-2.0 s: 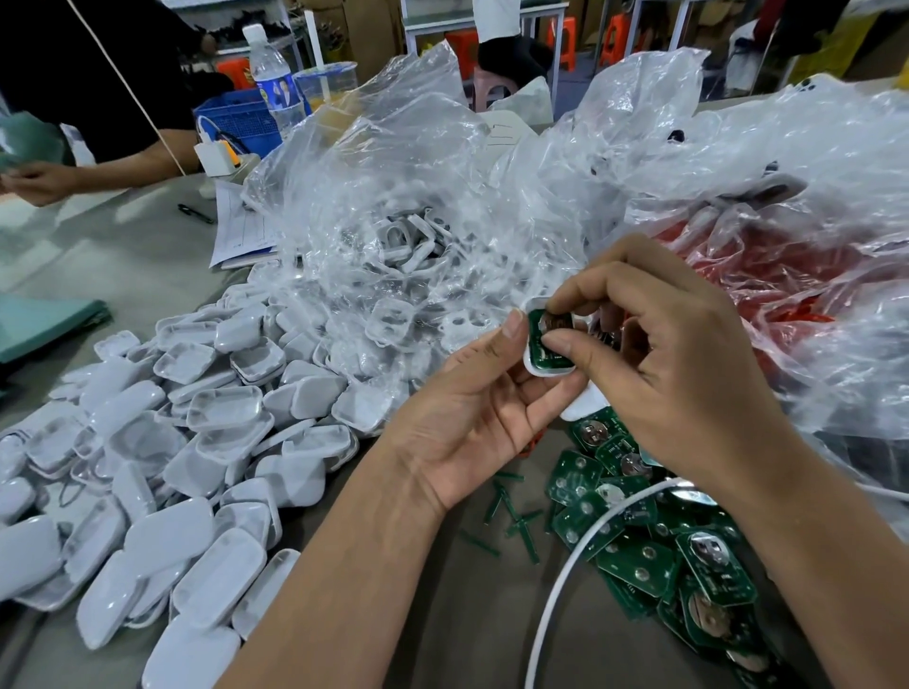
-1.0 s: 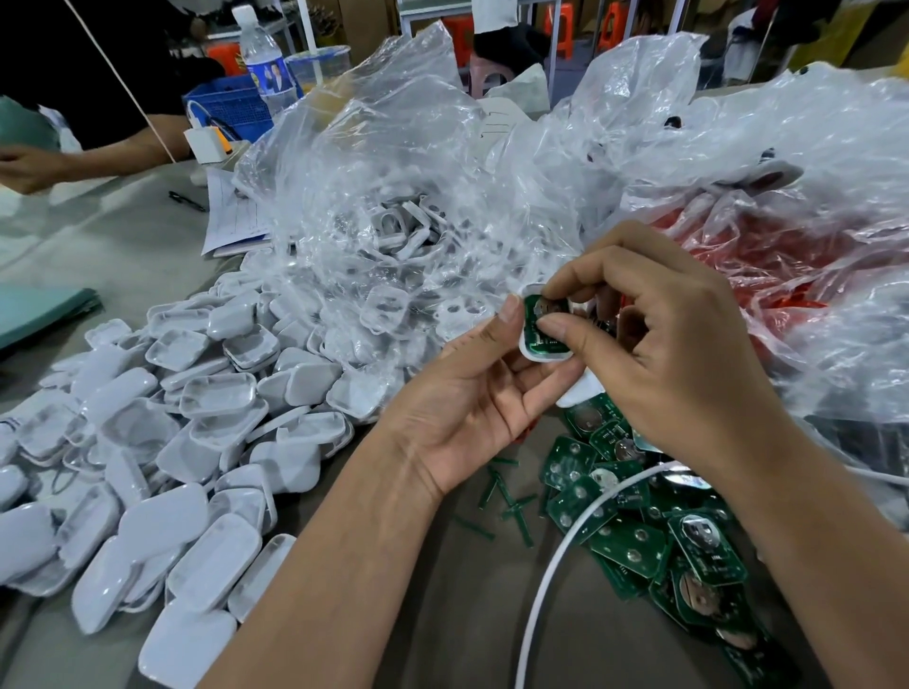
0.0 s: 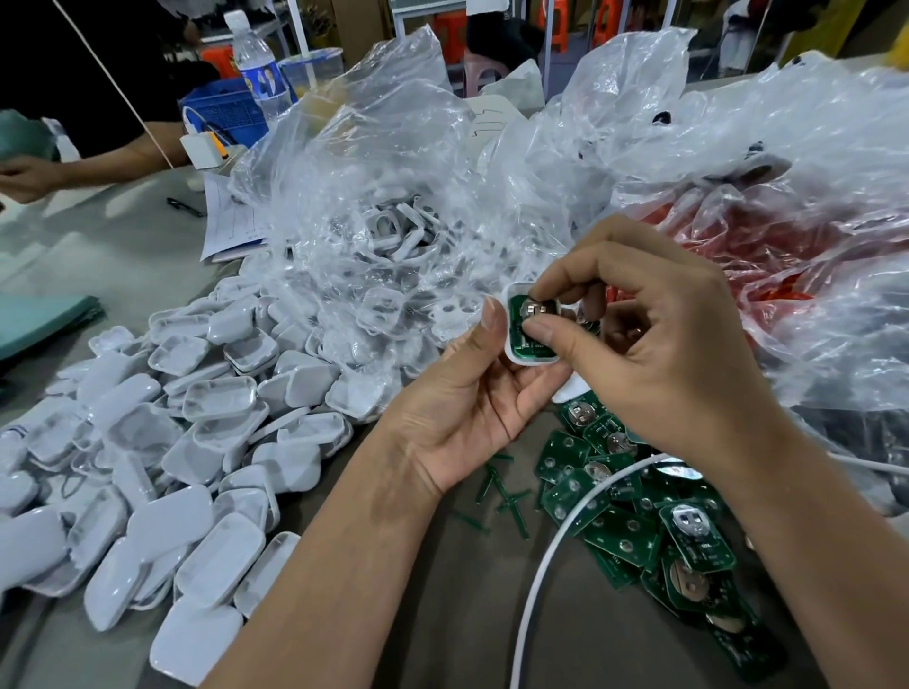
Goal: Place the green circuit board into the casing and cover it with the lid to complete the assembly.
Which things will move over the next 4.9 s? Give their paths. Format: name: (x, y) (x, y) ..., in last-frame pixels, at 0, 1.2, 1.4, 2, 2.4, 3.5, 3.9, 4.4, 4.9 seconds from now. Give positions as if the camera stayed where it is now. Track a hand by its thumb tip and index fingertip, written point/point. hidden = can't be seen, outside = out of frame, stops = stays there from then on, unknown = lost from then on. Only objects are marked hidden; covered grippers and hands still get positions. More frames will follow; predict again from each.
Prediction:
green circuit board: (533, 325) (525, 312) (526, 318) (531, 320) (531, 320) (530, 319) (521, 314) (501, 296) (504, 299)
white casing with dark button: (531, 324) (523, 308) (524, 315) (531, 317) (531, 318) (529, 316) (517, 309) (495, 298) (498, 300)
left hand: (524, 309)/(567, 308) (515, 296)/(563, 297) (513, 295)/(553, 302) (524, 303)/(560, 306) (528, 309)/(560, 307) (528, 310)/(557, 309) (525, 327)/(537, 293) (530, 328)/(504, 289) (529, 333)/(504, 289)
right hand: (530, 323)/(544, 306) (556, 288)/(551, 271) (530, 322)/(532, 295) (530, 317)/(541, 296) (530, 320)/(541, 297) (530, 322)/(560, 297) (530, 320)/(535, 306) (535, 308)/(522, 293) (531, 310)/(520, 293)

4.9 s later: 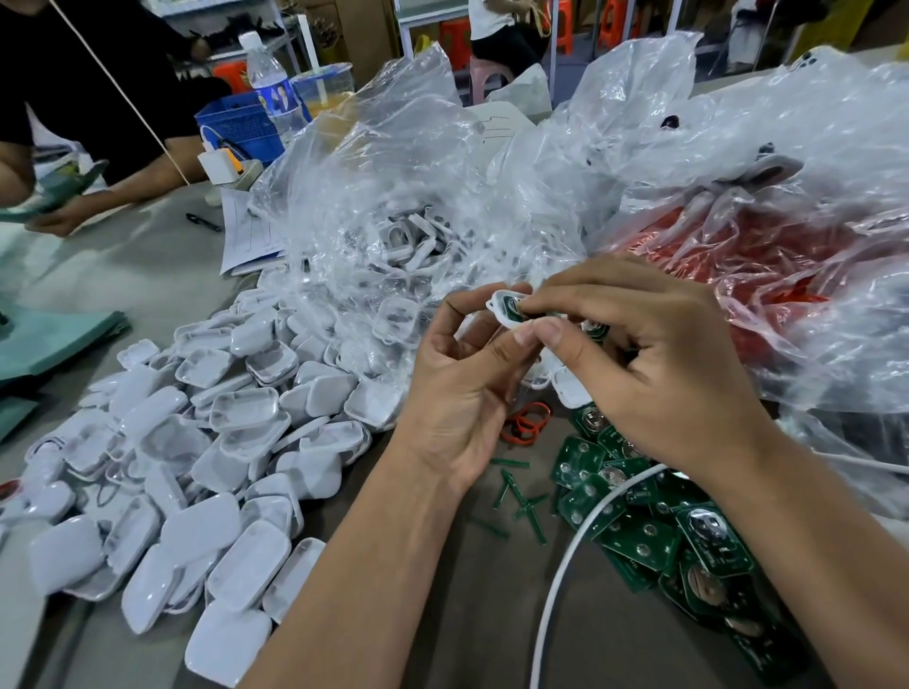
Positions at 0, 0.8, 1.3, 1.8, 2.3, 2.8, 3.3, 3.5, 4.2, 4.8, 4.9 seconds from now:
green circuit board: (517, 308) (516, 308) (514, 309) (511, 306) (497, 292) (499, 295) (527, 305) (539, 312) hidden hidden hidden
white casing with dark button: (511, 310) (510, 309) (510, 309) (507, 307) (494, 295) (495, 297) (523, 308) (534, 314) (542, 327) stops
white plastic lid: (574, 385) (574, 385) (574, 385) (574, 385) (578, 386) (608, 278) (611, 277) (604, 276) (556, 324) (553, 324) (561, 319)
left hand: (542, 341)/(516, 299) (530, 338)/(515, 288) (535, 337)/(513, 289) (524, 332)/(507, 288) (500, 316)/(487, 282) (509, 325)/(488, 279) (534, 346)/(514, 287) (546, 349)/(528, 295) (575, 355)/(539, 311) stops
right hand: (543, 319)/(532, 302) (537, 325)/(523, 294) (542, 321)/(525, 294) (537, 321)/(518, 279) (555, 377)/(592, 370) (606, 281)/(599, 268) (637, 271)/(605, 260) (610, 278)/(622, 256) (572, 301)/(573, 290) (551, 318)/(553, 279) (566, 302)/(570, 276)

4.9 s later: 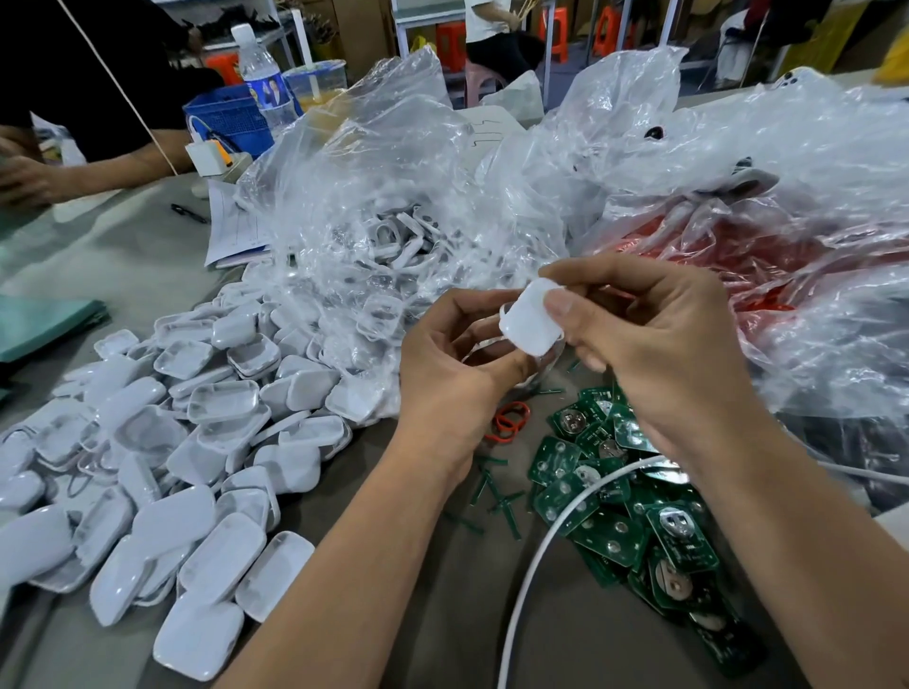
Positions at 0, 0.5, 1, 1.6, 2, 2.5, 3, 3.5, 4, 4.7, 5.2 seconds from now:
white casing with dark button: (524, 327) (530, 324) (531, 323) (537, 336) (551, 331) (545, 331) (545, 337) (546, 332) (541, 332) stops
white plastic lid: (535, 317) (543, 307) (538, 313) (539, 329) (554, 324) (546, 325) (548, 332) (552, 333) (547, 327) stops
left hand: (551, 357)/(517, 309) (555, 352)/(517, 310) (556, 354)/(519, 311) (567, 359)/(532, 313) (531, 331)/(527, 316) (530, 332)/(527, 336) (527, 338)/(520, 346) (522, 328)/(518, 343) (515, 330)/(520, 332) stops
right hand: (545, 303)/(550, 278) (562, 292)/(565, 275) (548, 302)/(556, 281) (534, 315)/(540, 309) (542, 317)/(557, 299) (536, 324)/(550, 297) (533, 335)/(551, 311) (532, 329)/(545, 302) (534, 321)/(556, 293) (534, 325)/(560, 306) (541, 301)/(562, 302)

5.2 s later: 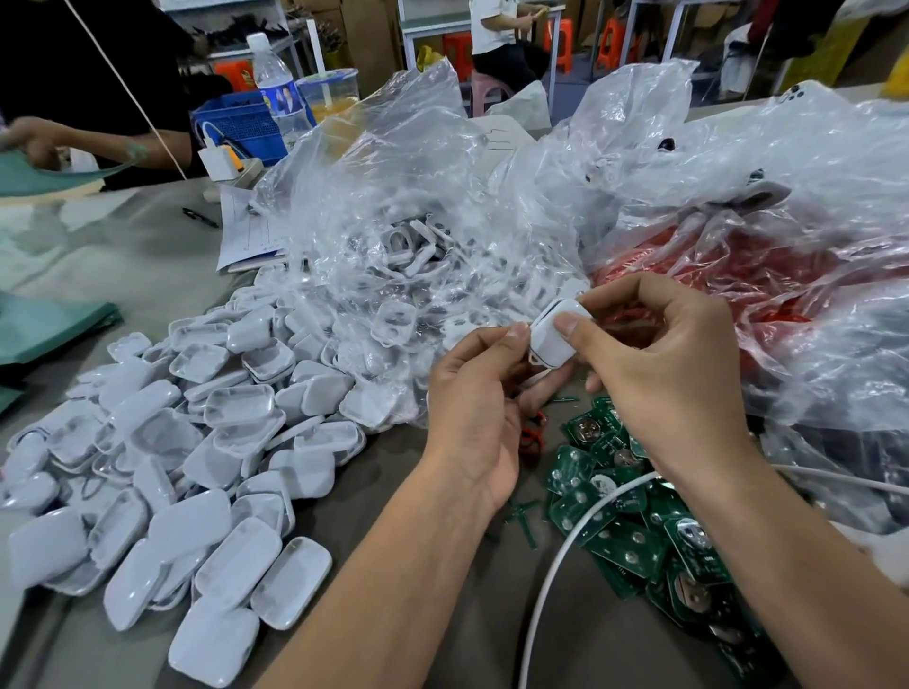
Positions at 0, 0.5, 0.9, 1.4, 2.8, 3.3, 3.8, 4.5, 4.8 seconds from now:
white casing with dark button: (555, 335) (555, 336) (553, 336) (555, 333) (539, 350) (543, 355) (538, 336) (535, 330) (534, 315)
white plastic lid: (561, 331) (560, 330) (556, 330) (558, 329) (541, 346) (544, 350) (539, 331) (534, 330) (531, 325)
left hand: (532, 336)/(532, 340) (529, 334)/(529, 334) (527, 337)/(532, 341) (526, 332)/(537, 334) (532, 359)/(535, 349) (537, 362)/(535, 344) (535, 353)/(529, 334) (525, 330)/(516, 327) (517, 317)/(509, 304)
right hand: (558, 309)/(580, 310) (554, 323)/(574, 308) (545, 331)/(572, 311) (551, 322)/(577, 316) (551, 333)/(550, 320) (548, 348)/(552, 331) (546, 336)/(563, 316) (543, 331)/(576, 336) (536, 336)/(563, 326)

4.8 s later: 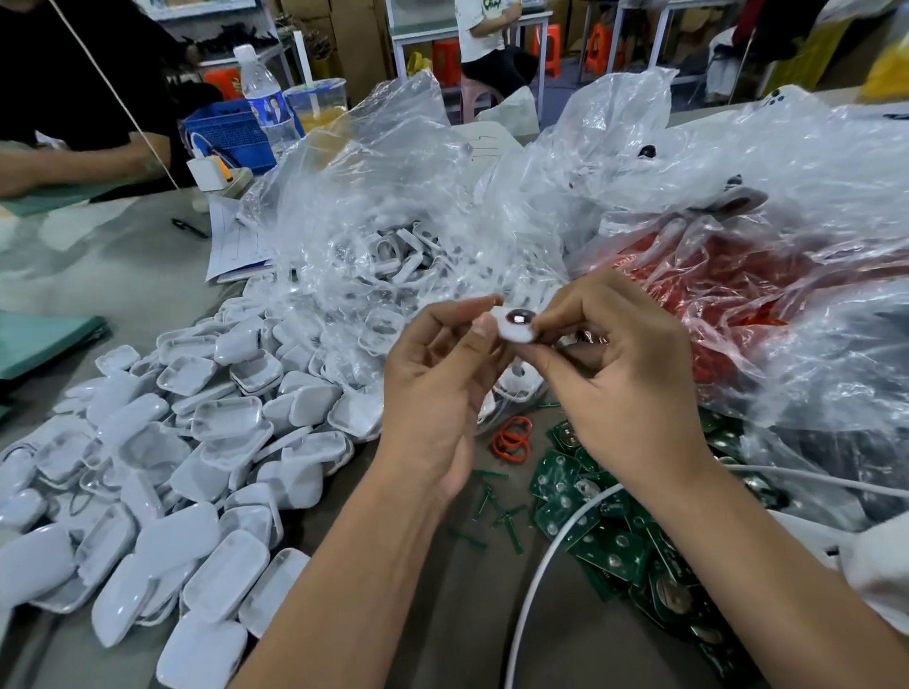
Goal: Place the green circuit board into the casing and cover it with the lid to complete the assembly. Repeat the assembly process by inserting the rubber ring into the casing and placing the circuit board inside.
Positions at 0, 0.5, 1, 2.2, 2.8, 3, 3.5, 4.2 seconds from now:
white casing with dark button: (516, 324) (512, 340) (529, 360) (635, 136) (622, 155) stops
clear plastic bag of white casings: (405, 253) (405, 253) (405, 253) (405, 253) (405, 253) (405, 253) (399, 277) (405, 277)
left hand: (500, 325)/(492, 313) (492, 342)/(481, 316) (513, 354)/(522, 342) (575, 180)/(573, 174) (500, 172)/(545, 186) (408, 269)/(418, 286) (354, 296)/(357, 295) (355, 191)/(350, 218)
right hand: (519, 343)/(545, 333) (545, 316)/(519, 344) (533, 331)/(527, 347) (649, 145)/(646, 142) (578, 48)/(592, 63) (423, 178)/(441, 197) (431, 294)/(410, 294) (423, 257)/(417, 254)

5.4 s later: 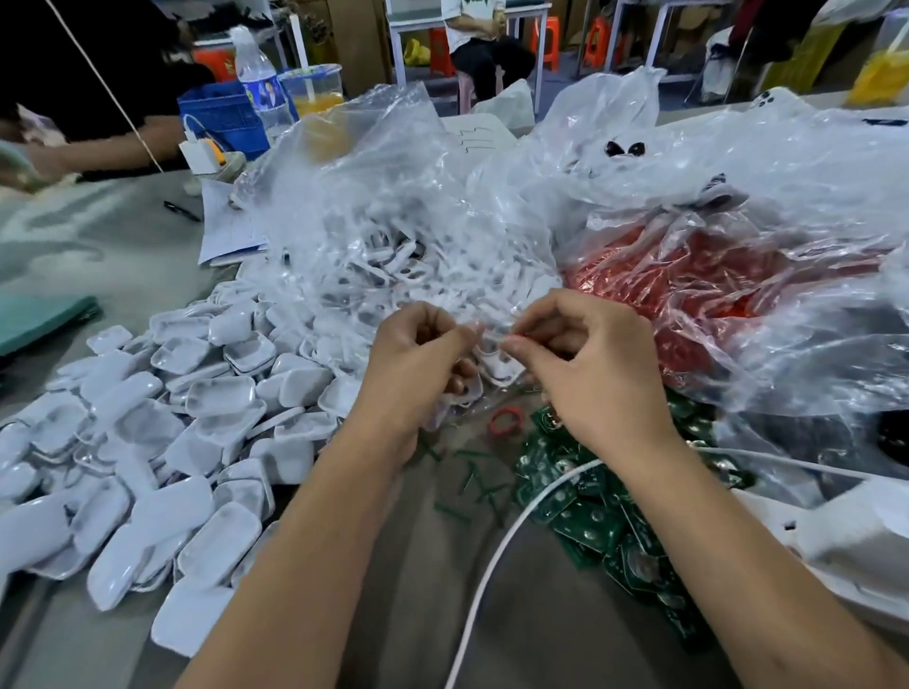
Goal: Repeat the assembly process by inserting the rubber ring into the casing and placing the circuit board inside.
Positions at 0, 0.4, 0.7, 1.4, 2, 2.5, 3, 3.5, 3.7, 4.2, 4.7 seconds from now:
empty white casing with oval hole: hidden (458, 343) (458, 341) (446, 336) (440, 336) (446, 339) (453, 340) (454, 328) (473, 341) (492, 350) (493, 351)
red rubber ring: hidden (503, 338) (508, 336) (501, 330) (496, 336) (503, 345) (502, 353) (507, 325) (514, 324) (505, 331) (493, 350)
left hand: (483, 330)/(455, 343) (507, 345)/(502, 341) (509, 344)/(502, 336) (496, 337)/(480, 341) (491, 330)/(477, 334) (496, 337)/(488, 338) (497, 340)/(488, 343) (486, 314)/(483, 328) (472, 325)/(495, 320) (500, 357)/(500, 329) (503, 366)/(503, 341)
right hand: (501, 342)/(514, 333) (509, 342)/(514, 337) (510, 341)/(520, 340) (502, 336)/(510, 335) (504, 336)/(503, 337) (510, 337)/(513, 337) (503, 338)/(505, 345) (515, 321)/(517, 328) (522, 311)/(526, 323) (519, 321)/(521, 328) (502, 338)/(511, 339)

